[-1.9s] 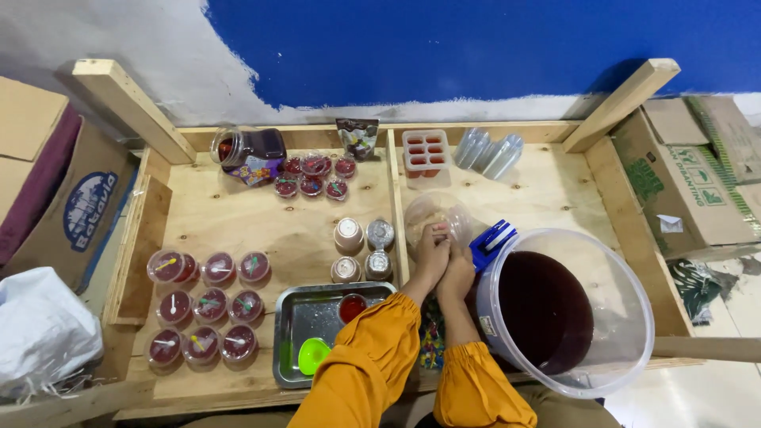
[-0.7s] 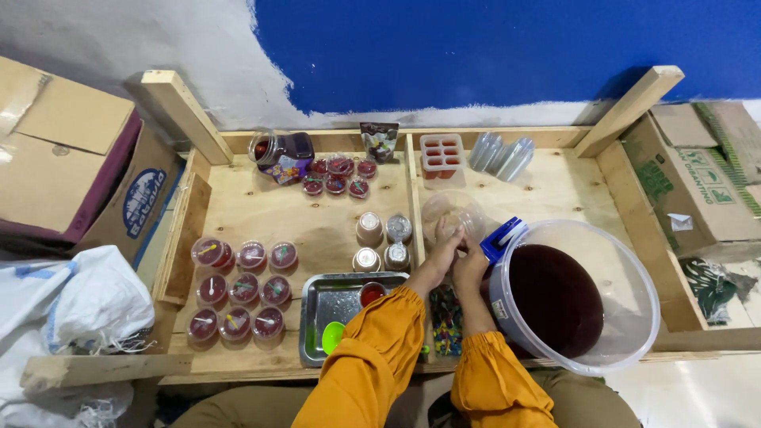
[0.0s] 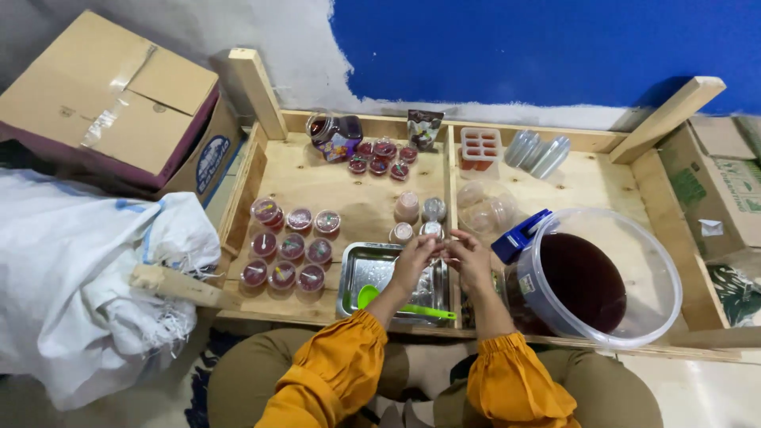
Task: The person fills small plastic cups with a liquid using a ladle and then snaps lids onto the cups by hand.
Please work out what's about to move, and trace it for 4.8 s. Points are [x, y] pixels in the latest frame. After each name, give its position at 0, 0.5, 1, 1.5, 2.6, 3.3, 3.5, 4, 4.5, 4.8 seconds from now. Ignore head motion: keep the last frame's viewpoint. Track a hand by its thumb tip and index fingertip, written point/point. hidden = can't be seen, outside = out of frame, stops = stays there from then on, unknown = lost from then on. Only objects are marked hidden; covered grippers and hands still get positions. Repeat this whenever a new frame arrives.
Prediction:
small plastic cup of red liquid: [405, 272] [405, 272] [405, 272] [405, 273] [409, 276] [414, 267] [418, 273] [419, 275] [422, 279] [423, 283]
clear round plastic lid: [440, 246] [402, 264] [402, 266] [403, 268] [408, 271] [413, 263] [417, 270] [418, 271] [421, 276] [422, 279]
left hand: [437, 238]/[439, 234] [383, 260]/[386, 262] [394, 272]/[389, 260] [397, 274]/[390, 266] [398, 277]/[393, 276] [401, 264]/[401, 251] [404, 272]/[405, 258] [404, 272]/[405, 259] [408, 275]/[408, 263] [408, 278]/[411, 267]
right hand: [445, 242]/[453, 232] [416, 263]/[420, 251] [414, 266]/[417, 258] [415, 270]/[416, 261] [402, 280]/[413, 260] [422, 261]/[425, 255] [430, 265]/[431, 263] [435, 256]/[417, 272] stops

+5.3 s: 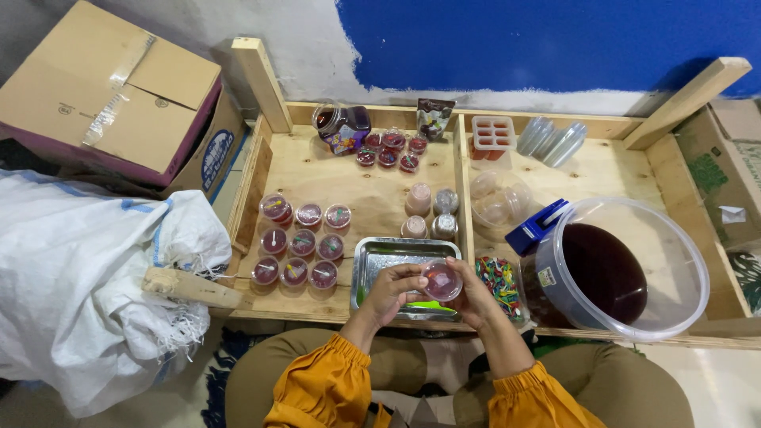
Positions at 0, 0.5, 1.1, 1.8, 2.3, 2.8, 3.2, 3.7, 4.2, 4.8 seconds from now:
small plastic cup of red liquid: [441, 283] [442, 289] [433, 288] [441, 283] [444, 280] [434, 266] stops
clear round plastic lid: [441, 281] [442, 288] [433, 287] [441, 281] [444, 277] [434, 262] stops
left hand: [428, 280]/[430, 267] [431, 283]/[434, 273] [423, 268]/[423, 275] [432, 273]/[433, 267] [438, 284]/[434, 261] [429, 268]/[424, 249] [429, 269]/[426, 252] [429, 267]/[425, 249] stops
right hand: [447, 256]/[436, 270] [441, 260]/[434, 277] [434, 264]/[431, 276] [440, 258]/[440, 270] [443, 252]/[443, 268] [438, 264]/[432, 265] [437, 267]/[434, 266] [433, 274]/[434, 266] [431, 273]/[434, 269] [449, 258]/[440, 265]

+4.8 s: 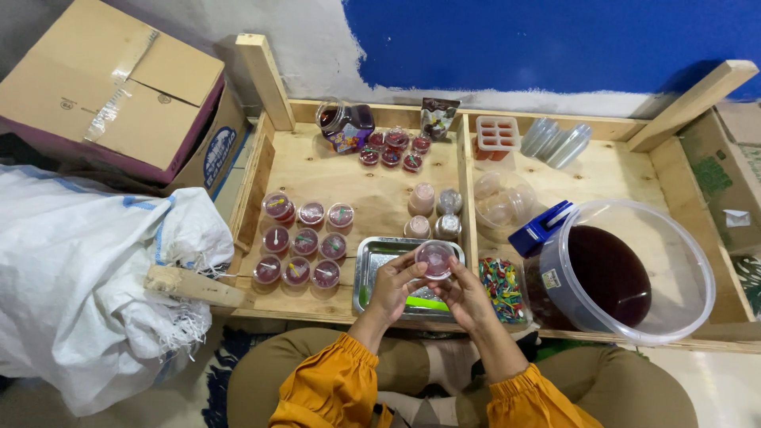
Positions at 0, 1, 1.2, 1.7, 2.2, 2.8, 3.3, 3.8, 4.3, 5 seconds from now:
small plastic cup of red liquid: [435, 263] [436, 262] [436, 262] [435, 260] [434, 261] [434, 264] [439, 268] [443, 275] [443, 278] [442, 286]
clear round plastic lid: [435, 259] [436, 260] [436, 260] [435, 258] [434, 258] [434, 262] [439, 266] [443, 273] [443, 277] [442, 285]
left hand: [426, 264]/[422, 246] [436, 275]/[425, 247] [438, 276]/[424, 245] [433, 272]/[421, 246] [430, 267]/[421, 247] [424, 259]/[422, 249] [428, 265]/[428, 253] [433, 272]/[433, 261] [433, 271]/[434, 264] [430, 267]/[431, 270]
right hand: [451, 258]/[441, 265] [451, 259]/[445, 263] [447, 261]/[444, 265] [434, 273]/[435, 267] [433, 270]/[435, 269] [454, 258]/[437, 269] [459, 252]/[440, 268] [457, 251]/[439, 273] [453, 255]/[444, 269] [443, 257]/[438, 273]

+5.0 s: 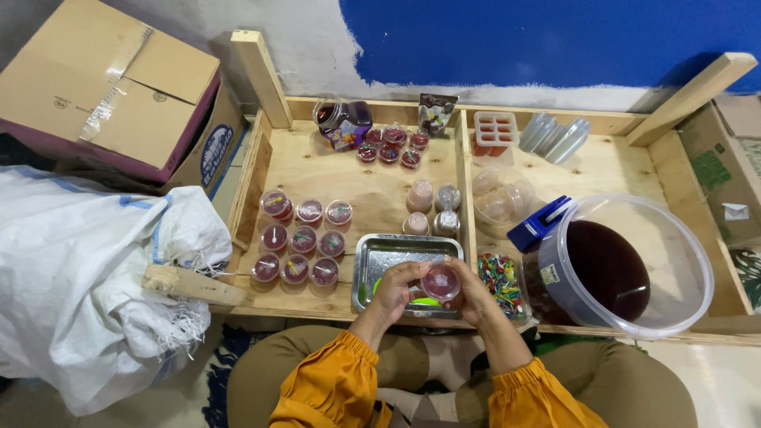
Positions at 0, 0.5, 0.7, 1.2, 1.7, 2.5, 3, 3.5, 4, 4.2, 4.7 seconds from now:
small plastic cup of red liquid: [440, 283] [440, 287] [439, 287] [433, 291] [432, 292] [447, 271] [435, 258] [434, 256] [430, 258] [427, 265] [427, 271]
clear round plastic lid: [440, 282] [440, 285] [439, 285] [433, 290] [432, 290] [449, 269] [435, 255] [434, 253] [430, 254] [427, 262] [427, 268]
left hand: [428, 265]/[429, 267] [428, 267]/[429, 269] [427, 266]/[426, 271] [429, 266]/[422, 275] [428, 267]/[420, 277] [447, 281]/[435, 255] [425, 259]/[419, 244] [430, 265]/[419, 243] [426, 262]/[417, 246] [428, 271]/[418, 255] [435, 281]/[420, 256]
right hand: [441, 254]/[436, 270] [438, 257]/[429, 273] [439, 258]/[431, 273] [430, 264]/[430, 273] [430, 266]/[431, 273] [456, 248]/[452, 261] [445, 256]/[440, 264] [446, 256]/[438, 263] [435, 255]/[436, 252] [432, 260]/[441, 256] [430, 275]/[438, 262]

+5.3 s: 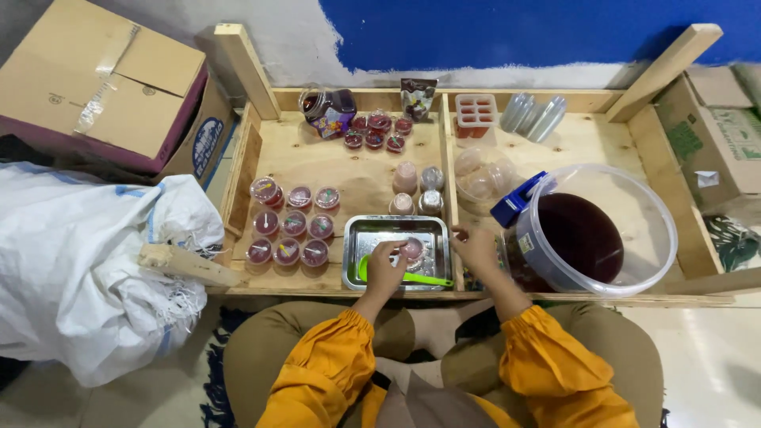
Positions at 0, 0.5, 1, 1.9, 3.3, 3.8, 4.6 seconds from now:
left hand: [403, 255]/[405, 242] [474, 264]/[474, 262] [476, 254]/[475, 252] [482, 262]/[478, 257] [413, 270]/[405, 251] [416, 284]/[406, 253] [415, 278]/[404, 252]
right hand: [452, 238]/[453, 226] [475, 260]/[474, 259] [481, 252]/[481, 256] [486, 249]/[484, 250] [413, 247]/[413, 240] [413, 248]/[409, 245] [414, 249]/[422, 231]

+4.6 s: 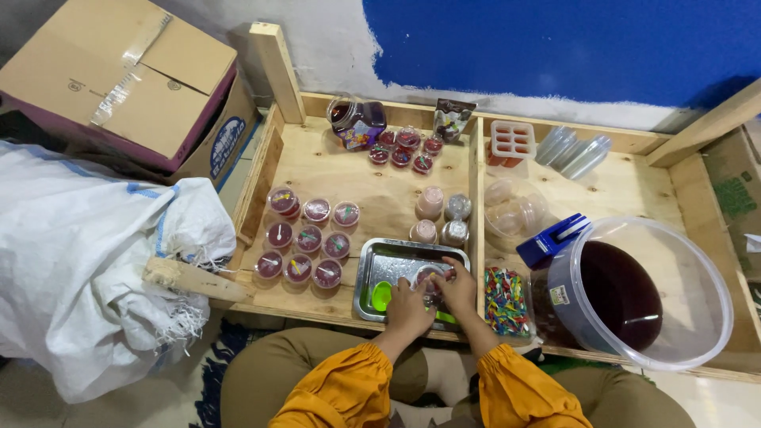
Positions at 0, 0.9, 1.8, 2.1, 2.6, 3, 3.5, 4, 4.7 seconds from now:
small plastic cup of red liquid: [429, 284] [432, 286] [434, 277] [423, 267] [366, 230] [332, 206] [319, 199] stops
clear round plastic lid: [429, 281] [432, 282] [436, 272] [423, 263] [366, 226] [331, 203] [318, 196] stops
tiny yellow plastic spoon: hidden [430, 278] [437, 271] [424, 262] [367, 225] [333, 200] [319, 194] stops
left hand: [434, 311]/[424, 282] [428, 279]/[417, 273] [426, 275]/[420, 263] [408, 261]/[407, 252] [344, 221]/[351, 221] [311, 204]/[311, 203] [300, 199]/[312, 202] [299, 199]/[308, 207] [325, 212]/[324, 216]
right hand: [432, 277]/[442, 258] [435, 274]/[443, 266] [445, 271]/[448, 264] [442, 259]/[435, 269] [380, 222]/[379, 229] [340, 195]/[342, 198] [328, 193]/[332, 194] [327, 193]/[333, 194] [342, 197]/[347, 197]

